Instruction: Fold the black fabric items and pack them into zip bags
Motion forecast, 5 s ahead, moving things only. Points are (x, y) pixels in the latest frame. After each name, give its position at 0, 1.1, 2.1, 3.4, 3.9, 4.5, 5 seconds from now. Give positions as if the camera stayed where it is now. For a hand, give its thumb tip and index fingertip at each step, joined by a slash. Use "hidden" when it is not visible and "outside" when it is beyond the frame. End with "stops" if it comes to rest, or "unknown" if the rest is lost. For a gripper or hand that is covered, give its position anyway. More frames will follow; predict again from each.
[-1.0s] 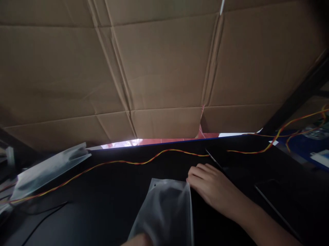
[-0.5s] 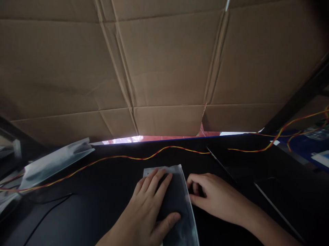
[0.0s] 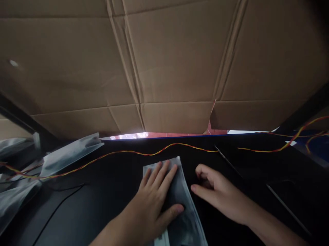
frosted zip bag with barcode label: (172, 205) (93, 194) stops
black fabric garment: (176, 207) (189, 183) (179, 184) (177, 200) (177, 189) (181, 194) (175, 199)
left hand: (181, 207)/(177, 167) (168, 197)/(163, 200) (166, 197)/(166, 167) (158, 208)/(171, 178) (150, 167)/(153, 155) (145, 202)/(153, 182) (141, 208)/(135, 216)
right hand: (192, 187)/(195, 186) (209, 169)/(214, 171) (188, 193)/(188, 159) (197, 189)/(193, 177) (209, 160)/(204, 156) (214, 155)/(204, 153) (206, 165)/(203, 168)

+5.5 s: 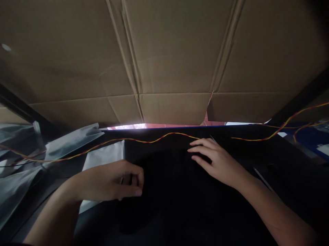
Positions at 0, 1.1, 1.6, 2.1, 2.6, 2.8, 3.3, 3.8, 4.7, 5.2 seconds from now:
black fabric garment: (170, 181) (174, 181) (173, 189) (172, 194) (172, 196) (171, 194) (173, 194) (178, 189) (180, 192) (175, 191)
left hand: (142, 196)/(138, 198) (142, 154)/(148, 154) (137, 174)/(142, 175) (120, 231)/(130, 205) (132, 168)/(132, 165) (129, 175)/(129, 162) (126, 176)/(121, 170) unknown
right hand: (193, 155)/(187, 152) (204, 151)/(201, 149) (213, 166)/(211, 167) (208, 158)/(205, 156) (208, 161)/(204, 162) (209, 158)/(205, 156) (214, 164)/(209, 157) (225, 200)/(219, 203) (224, 223)/(199, 204) (212, 216)/(197, 200)

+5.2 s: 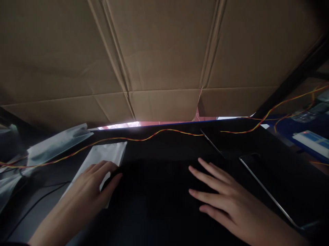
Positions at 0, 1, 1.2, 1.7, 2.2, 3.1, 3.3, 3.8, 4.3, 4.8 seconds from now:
frosted zip bag with barcode label: (95, 171) (95, 171) (95, 171) (95, 171) (114, 171) (141, 172) (142, 171) (149, 174) (148, 166) (154, 173)
black fabric garment: (167, 184) (178, 186) (182, 185) (199, 188) (177, 179) (168, 167) (171, 168) (172, 179) (172, 180) (165, 178)
left hand: (121, 174)/(117, 174) (145, 181)/(136, 186) (149, 181)/(143, 188) (184, 171)/(180, 166) unknown
right hand: (201, 203)/(187, 190) (218, 197)/(206, 183) (220, 199)/(209, 187) (229, 190)/(216, 180) (162, 210)/(153, 179) (172, 176)/(156, 164) (167, 183)/(158, 175) (165, 186)/(161, 173) (154, 202)/(145, 189) (171, 192)/(156, 169)

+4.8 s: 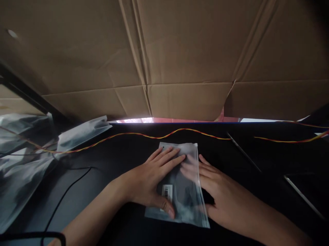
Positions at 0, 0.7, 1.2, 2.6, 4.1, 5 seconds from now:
frosted zip bag with barcode label: (177, 186) (169, 200) (162, 207) (178, 202) (164, 205) (162, 211)
black fabric garment: (185, 188) (178, 203) (166, 213) (179, 210) (167, 209) (163, 218)
left hand: (175, 220)/(185, 156) outside/(197, 167) (171, 244)/(190, 164) (182, 225)/(188, 155) (184, 187)/(189, 158) (171, 151)/(169, 161)
right hand: (191, 206)/(175, 176) (181, 223)/(169, 208) (181, 240)/(167, 225) (200, 207)/(186, 186) (189, 194)/(188, 202) (182, 203)/(194, 213)

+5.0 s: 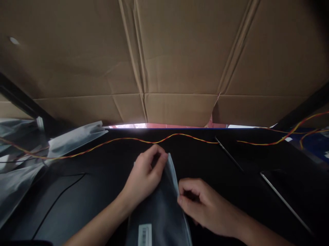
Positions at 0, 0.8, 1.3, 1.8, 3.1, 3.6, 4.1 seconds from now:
frosted zip bag with barcode label: (159, 208) (152, 204) (118, 202) (71, 199) (71, 199) (131, 192) (149, 198)
black fabric garment: (161, 210) (157, 208) (120, 216) (61, 229) hidden (138, 196) (154, 202)
left hand: (167, 153)/(165, 162) (173, 240)/(180, 190) unknown
right hand: (177, 200)/(187, 207) (188, 165)/(193, 179) (189, 170)/(196, 183) (192, 169)/(189, 173) (185, 180)/(182, 157) (185, 181)/(182, 157) (181, 212)/(173, 205)

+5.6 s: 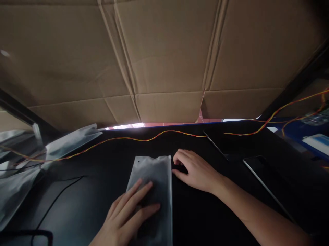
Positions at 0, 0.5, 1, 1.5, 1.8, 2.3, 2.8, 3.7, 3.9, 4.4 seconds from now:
frosted zip bag with barcode label: (150, 200) (158, 185) (111, 188) (71, 195) stops
black fabric garment: (152, 200) (161, 185) (178, 170) (181, 173) (177, 168) (172, 165) (174, 169) (175, 163) (169, 167) (167, 167)
right hand: (174, 170)/(175, 169) (170, 181)/(167, 178) (182, 158)/(184, 159) (184, 151)/(194, 159) (194, 168)/(191, 180) (182, 168)/(180, 153) (196, 179)/(181, 151) (193, 148)/(189, 144) (185, 178)/(180, 172) (180, 168)/(173, 156)

